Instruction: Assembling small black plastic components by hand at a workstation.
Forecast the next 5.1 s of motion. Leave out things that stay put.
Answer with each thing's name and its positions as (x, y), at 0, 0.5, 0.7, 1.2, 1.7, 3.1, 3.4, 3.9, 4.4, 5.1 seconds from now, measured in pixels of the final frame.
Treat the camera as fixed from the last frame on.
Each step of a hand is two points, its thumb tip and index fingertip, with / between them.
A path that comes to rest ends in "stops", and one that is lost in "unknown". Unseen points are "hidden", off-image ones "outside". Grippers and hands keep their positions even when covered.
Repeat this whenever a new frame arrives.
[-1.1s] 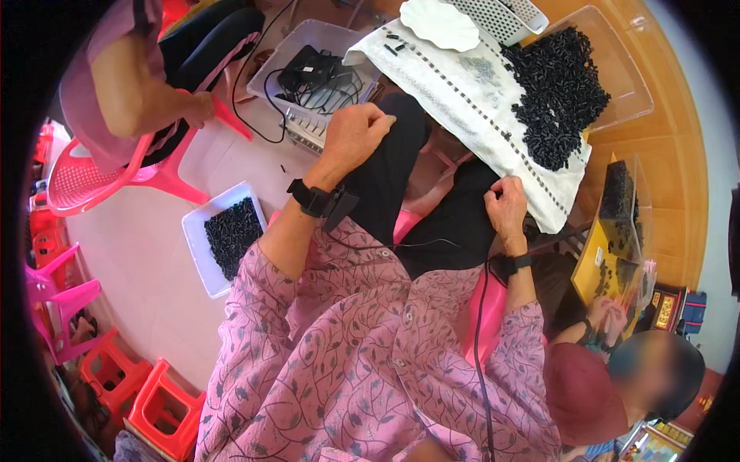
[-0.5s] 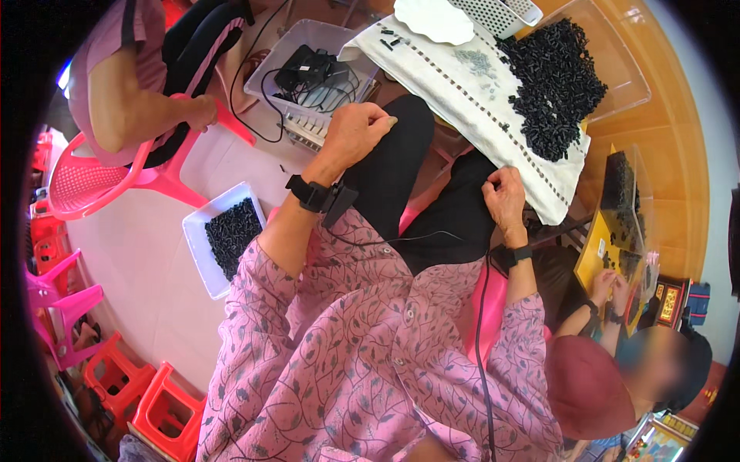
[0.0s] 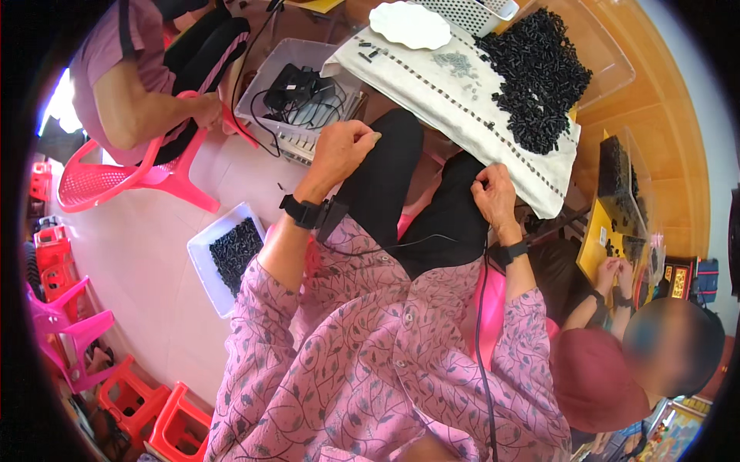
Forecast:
left hand: (377, 135)/(371, 139) (376, 137)/(369, 138) (376, 137)/(369, 137) (370, 133)/(363, 130) (362, 139)/(353, 128) (334, 137)/(336, 136) (331, 137)/(334, 132) (331, 135)/(332, 135) (333, 148)/(334, 134) (356, 133)/(353, 130)
right hand: (479, 183)/(482, 179) (478, 183)/(482, 179) (462, 175)/(465, 172) (449, 167)/(450, 165) (419, 148)/(422, 146) (376, 154)/(378, 155) (379, 160)/(381, 160) (382, 159)/(383, 160) (394, 146)/(395, 148) (405, 150)/(403, 144)

